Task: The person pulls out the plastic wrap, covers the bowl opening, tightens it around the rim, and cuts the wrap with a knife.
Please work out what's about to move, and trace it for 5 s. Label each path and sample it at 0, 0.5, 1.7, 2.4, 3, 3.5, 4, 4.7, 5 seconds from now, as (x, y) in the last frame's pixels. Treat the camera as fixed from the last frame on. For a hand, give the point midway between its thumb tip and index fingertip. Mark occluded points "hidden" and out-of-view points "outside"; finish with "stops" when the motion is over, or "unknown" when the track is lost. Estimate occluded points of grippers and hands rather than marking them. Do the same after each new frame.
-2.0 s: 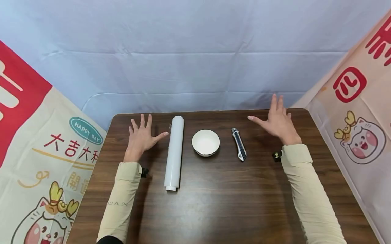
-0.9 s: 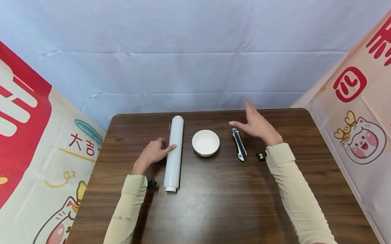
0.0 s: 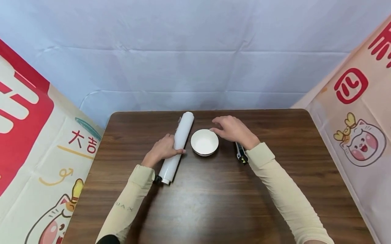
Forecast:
roll of plastic wrap: (177, 147) (179, 135) (183, 134) (204, 126) (206, 125) (210, 126) stops
black and silver utility knife: (238, 147) (238, 147) (238, 147) (238, 147) (237, 145) (243, 148) (256, 151) (258, 157) (258, 157)
left hand: (185, 146) (184, 135) (167, 148) (182, 127) (183, 126) (188, 126) (188, 125) (187, 126) (185, 127)
right hand: (216, 127) (214, 126) (215, 116) (242, 118) (241, 143) (247, 147) (260, 151) (249, 134) (238, 131)

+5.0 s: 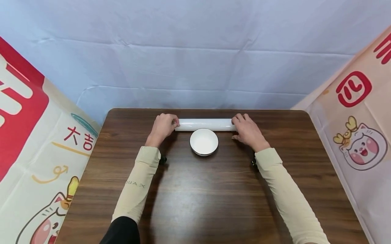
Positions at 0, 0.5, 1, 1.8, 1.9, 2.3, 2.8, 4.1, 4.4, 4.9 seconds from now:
left hand: (183, 125) (185, 123) (185, 123) (197, 124) (199, 124) (197, 117) (190, 118) (188, 119) (189, 116) (189, 111)
right hand: (237, 130) (240, 124) (237, 117) (229, 118) (229, 117) (229, 115) (230, 115) (236, 113) (236, 111) (236, 110)

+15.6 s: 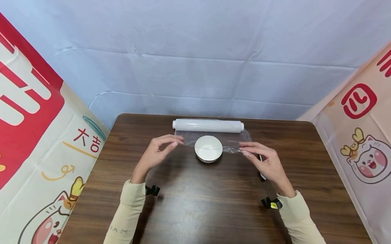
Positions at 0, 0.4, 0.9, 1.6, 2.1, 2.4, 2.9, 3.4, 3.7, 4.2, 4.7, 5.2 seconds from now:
left hand: (184, 144) (184, 151) (182, 157) (183, 163) (184, 166) (185, 167) (185, 159) (188, 152) (198, 147) stops
right hand: (247, 152) (246, 160) (243, 166) (244, 171) (244, 173) (243, 173) (240, 175) (242, 159) (231, 149) (227, 146) stops

